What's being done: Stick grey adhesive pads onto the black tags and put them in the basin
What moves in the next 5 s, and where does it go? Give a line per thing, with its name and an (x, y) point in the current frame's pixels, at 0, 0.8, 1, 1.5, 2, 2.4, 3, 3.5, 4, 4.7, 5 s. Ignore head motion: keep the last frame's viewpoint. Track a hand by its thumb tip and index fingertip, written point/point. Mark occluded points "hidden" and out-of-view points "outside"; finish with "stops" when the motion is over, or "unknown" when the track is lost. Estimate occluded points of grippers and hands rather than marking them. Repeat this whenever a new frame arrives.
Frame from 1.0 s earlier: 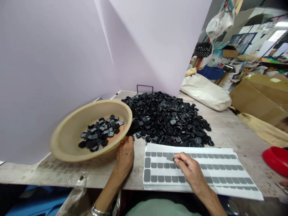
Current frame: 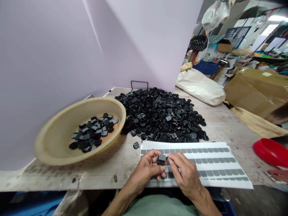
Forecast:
black plastic tag: (136, 145) (136, 145) (136, 145) (136, 145) (136, 145) (136, 145) (136, 145) (134, 145) (150, 159) (156, 164) (157, 163)
grey adhesive pad: hidden hidden hidden hidden hidden hidden (149, 159) (157, 161) (161, 161) (157, 162) (157, 162)
left hand: (167, 168)/(162, 157) (167, 167)/(160, 157) (167, 167)/(160, 157) (150, 152)/(152, 155) (134, 159)/(137, 147) (145, 164)/(143, 153) (143, 163)/(142, 153) (135, 147)/(135, 146) (155, 164)/(152, 154) (165, 171)/(159, 159) (165, 170)/(159, 159)
right hand: (173, 161)/(166, 158) (170, 163)/(164, 161) (170, 164)/(163, 162) (168, 165)/(163, 162) (161, 161)/(158, 163) (152, 159)/(150, 161) (150, 157)/(151, 161) (164, 162)/(163, 166) (169, 163)/(164, 162) (167, 165)/(161, 162) (167, 165)/(160, 163)

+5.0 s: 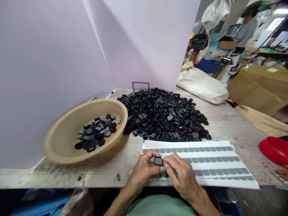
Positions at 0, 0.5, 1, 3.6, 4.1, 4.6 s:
left hand: (166, 168)/(160, 158) (161, 159)/(160, 160) (110, 129)/(108, 121) unknown

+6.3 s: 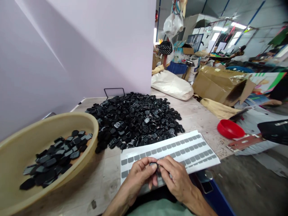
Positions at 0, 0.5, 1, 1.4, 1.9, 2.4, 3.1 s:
white sheet with three rows of grey pads: (171, 155) (171, 155) (166, 163) (171, 161) (180, 157) (195, 151) (182, 107)
right hand: (164, 168)/(157, 167) (190, 153)/(184, 150) (208, 151)/(208, 149) (211, 150)/(209, 145) (215, 147)/(214, 154) (218, 150)/(212, 150) (181, 169)/(174, 157)

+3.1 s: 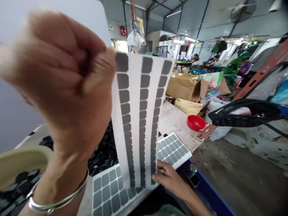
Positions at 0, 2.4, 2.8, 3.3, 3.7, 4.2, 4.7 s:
white sheet with three rows of grey pads: (142, 117) (123, 190) (118, 189) stops
right hand: (153, 178)/(146, 168) (169, 159)/(168, 157) (174, 160)/(173, 150) (178, 157)/(174, 156) (175, 155)/(173, 156) (174, 156)/(173, 157) (174, 157)/(173, 159)

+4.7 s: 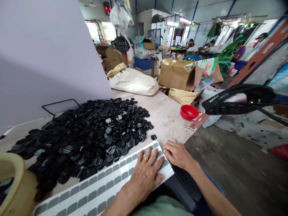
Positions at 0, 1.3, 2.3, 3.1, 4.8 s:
black plastic tag: (154, 137) (154, 139) (139, 175) (142, 175) hidden
grey adhesive pad: hidden (169, 150) (138, 174) (141, 175) hidden
left hand: (159, 175)/(164, 158) (154, 136)/(154, 138) (143, 183)/(142, 169) (144, 175)/(146, 175) (158, 173)/(169, 169)
right hand: (166, 150)/(165, 152) (175, 152)/(171, 151) (148, 174)/(142, 173) (150, 179)/(145, 178) (172, 160)/(170, 161)

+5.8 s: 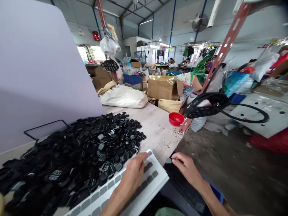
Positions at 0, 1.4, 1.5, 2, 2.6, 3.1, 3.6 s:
black plastic tag: hidden (142, 148) (148, 157) (146, 179) (143, 178) stops
grey adhesive pad: (169, 161) (158, 172) (157, 176) (149, 204) (146, 175) (144, 174) (143, 176)
left hand: (144, 160)/(150, 156) (150, 151)/(146, 149) (152, 156)/(149, 153) (148, 179)/(146, 173) (149, 185)/(147, 172) (147, 181)/(145, 170) (148, 181)/(146, 171)
right hand: (175, 159)/(174, 162) (164, 171)/(156, 161) (160, 180)/(150, 164) (155, 196)/(143, 174) (155, 174)/(149, 170) (154, 173)/(148, 172) (153, 175)/(146, 174)

